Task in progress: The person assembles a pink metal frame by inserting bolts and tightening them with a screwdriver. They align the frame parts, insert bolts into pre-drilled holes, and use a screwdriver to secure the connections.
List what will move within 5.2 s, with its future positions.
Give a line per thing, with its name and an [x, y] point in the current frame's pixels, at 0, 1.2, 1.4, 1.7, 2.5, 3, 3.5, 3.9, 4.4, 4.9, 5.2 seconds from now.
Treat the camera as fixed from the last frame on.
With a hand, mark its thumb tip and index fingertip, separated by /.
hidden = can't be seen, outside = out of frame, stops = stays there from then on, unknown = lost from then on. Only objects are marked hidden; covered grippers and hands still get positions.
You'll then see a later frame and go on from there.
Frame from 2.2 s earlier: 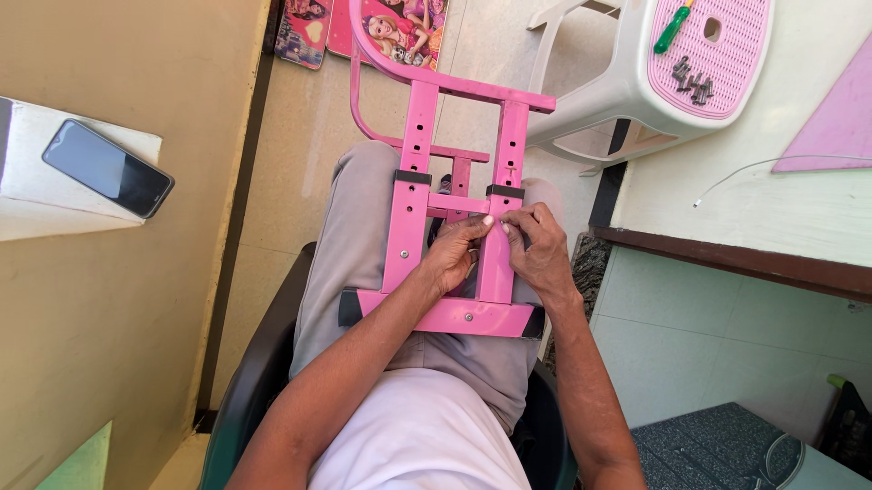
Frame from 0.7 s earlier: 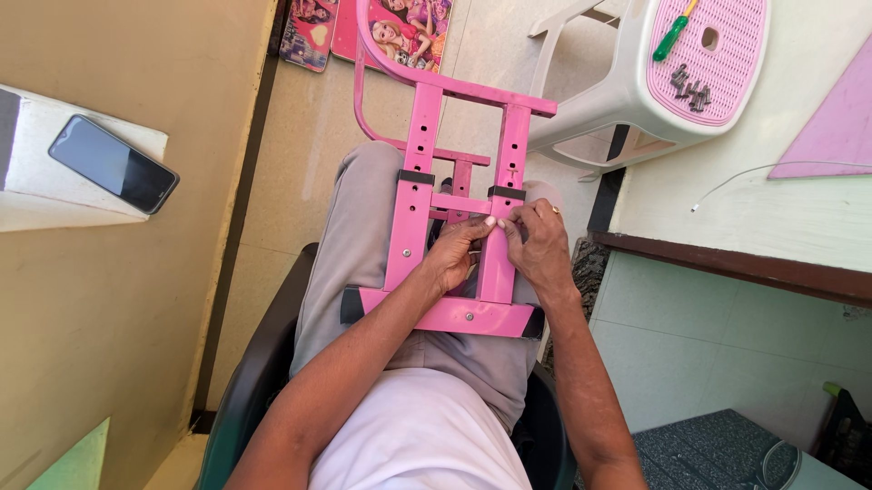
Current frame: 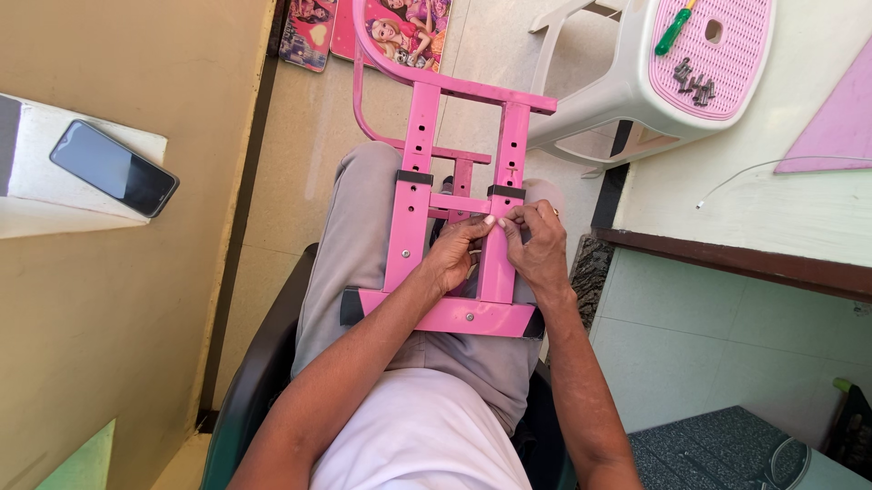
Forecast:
silver bolt: hidden hidden hidden hidden hidden hidden hidden [701, 52] [579, 160] [487, 235] [489, 240]
left hand: [491, 218]/[497, 221] [492, 216]/[499, 221] [493, 215]/[499, 220] [492, 216]/[498, 220] [491, 211]/[500, 219] [490, 211]/[497, 224] [486, 209]/[491, 225] [483, 204]/[491, 223] [467, 232]/[457, 225] [484, 242]/[488, 228] [482, 240]/[487, 231]
right hand: [499, 220]/[509, 214] [503, 221]/[513, 216] [502, 217]/[514, 217] [506, 227]/[510, 215] [565, 179]/[566, 166] [686, 65]/[692, 74] [662, 70]/[687, 81] [708, 37]/[702, 57] [588, 165]/[578, 154] [489, 241]/[487, 234] [496, 248]/[497, 235]

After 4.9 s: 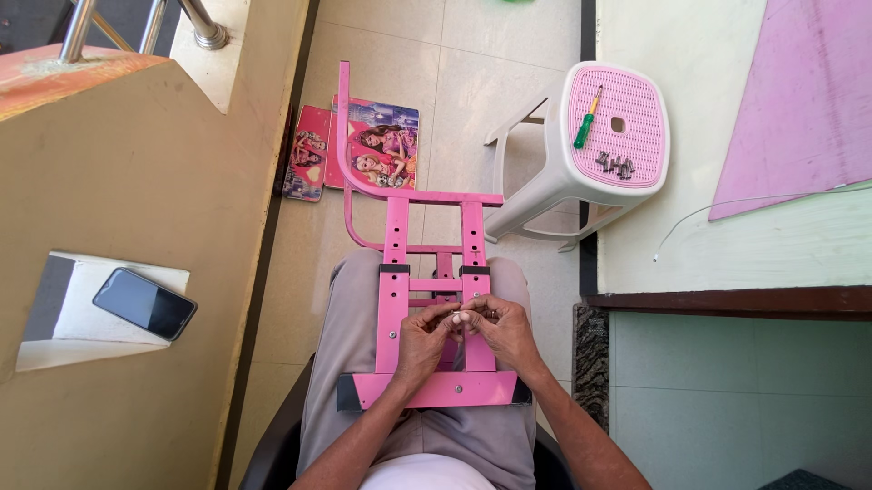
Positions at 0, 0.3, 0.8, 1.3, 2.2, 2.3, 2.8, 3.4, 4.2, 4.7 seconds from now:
silver bolt: [462, 312] [464, 316] [467, 318] [469, 319] [472, 320] [473, 320] [468, 315] [495, 284] [475, 277] [475, 279]
left hand: [460, 318]/[463, 305] [458, 317]/[462, 308] [460, 320]/[464, 310] [461, 322]/[465, 312] [463, 319]/[471, 319] [463, 319]/[472, 320] [462, 316]/[466, 308] [456, 303]/[460, 304] [472, 285]/[475, 284] [475, 286]/[476, 285]
right hand: [463, 316]/[462, 311] [470, 322]/[470, 311] [473, 324]/[470, 316] [476, 327]/[472, 318] [482, 327]/[478, 318] [490, 325]/[480, 318] [474, 322]/[469, 314] [500, 288]/[497, 276] [478, 279]/[478, 273] [483, 284]/[476, 278]

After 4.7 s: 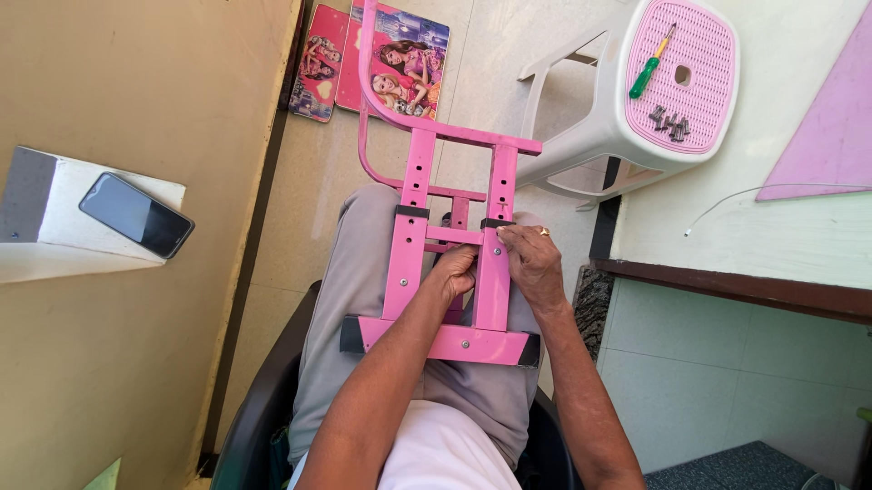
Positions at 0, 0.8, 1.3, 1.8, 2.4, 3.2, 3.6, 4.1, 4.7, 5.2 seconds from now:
left hand: [490, 239]/[492, 238] [472, 259]/[484, 243] [478, 233]/[486, 239] [479, 229]/[490, 235] stops
right hand: [506, 239]/[500, 231] [503, 243]/[502, 237] [502, 241]/[502, 234] [495, 240]/[502, 232] [486, 224]/[501, 232] [499, 238]/[497, 227] [492, 233]/[500, 229] [498, 226]/[506, 224] [491, 230]/[504, 229] [499, 232]/[502, 226]

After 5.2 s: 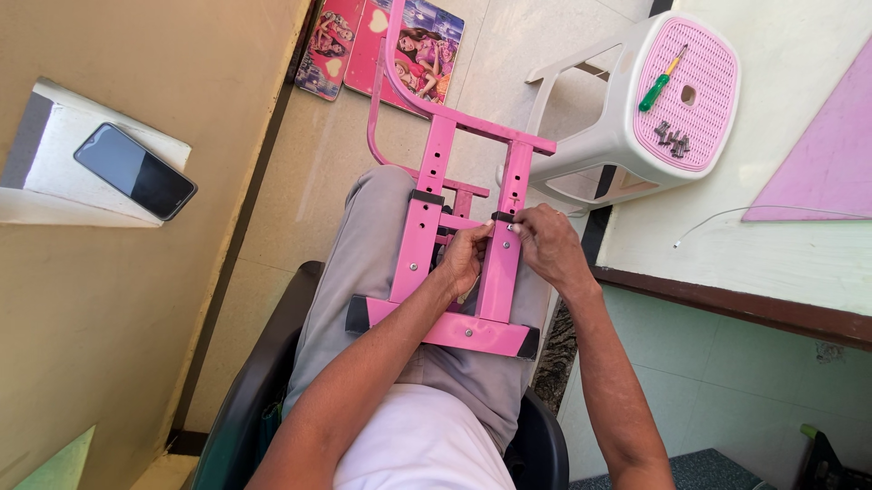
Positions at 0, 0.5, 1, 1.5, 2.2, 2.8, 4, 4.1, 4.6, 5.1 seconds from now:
left hand: [490, 221]/[502, 232] [488, 222]/[499, 230] [487, 220]/[497, 229] [487, 222]/[496, 230] [488, 223]/[497, 229] [473, 213]/[496, 228] stops

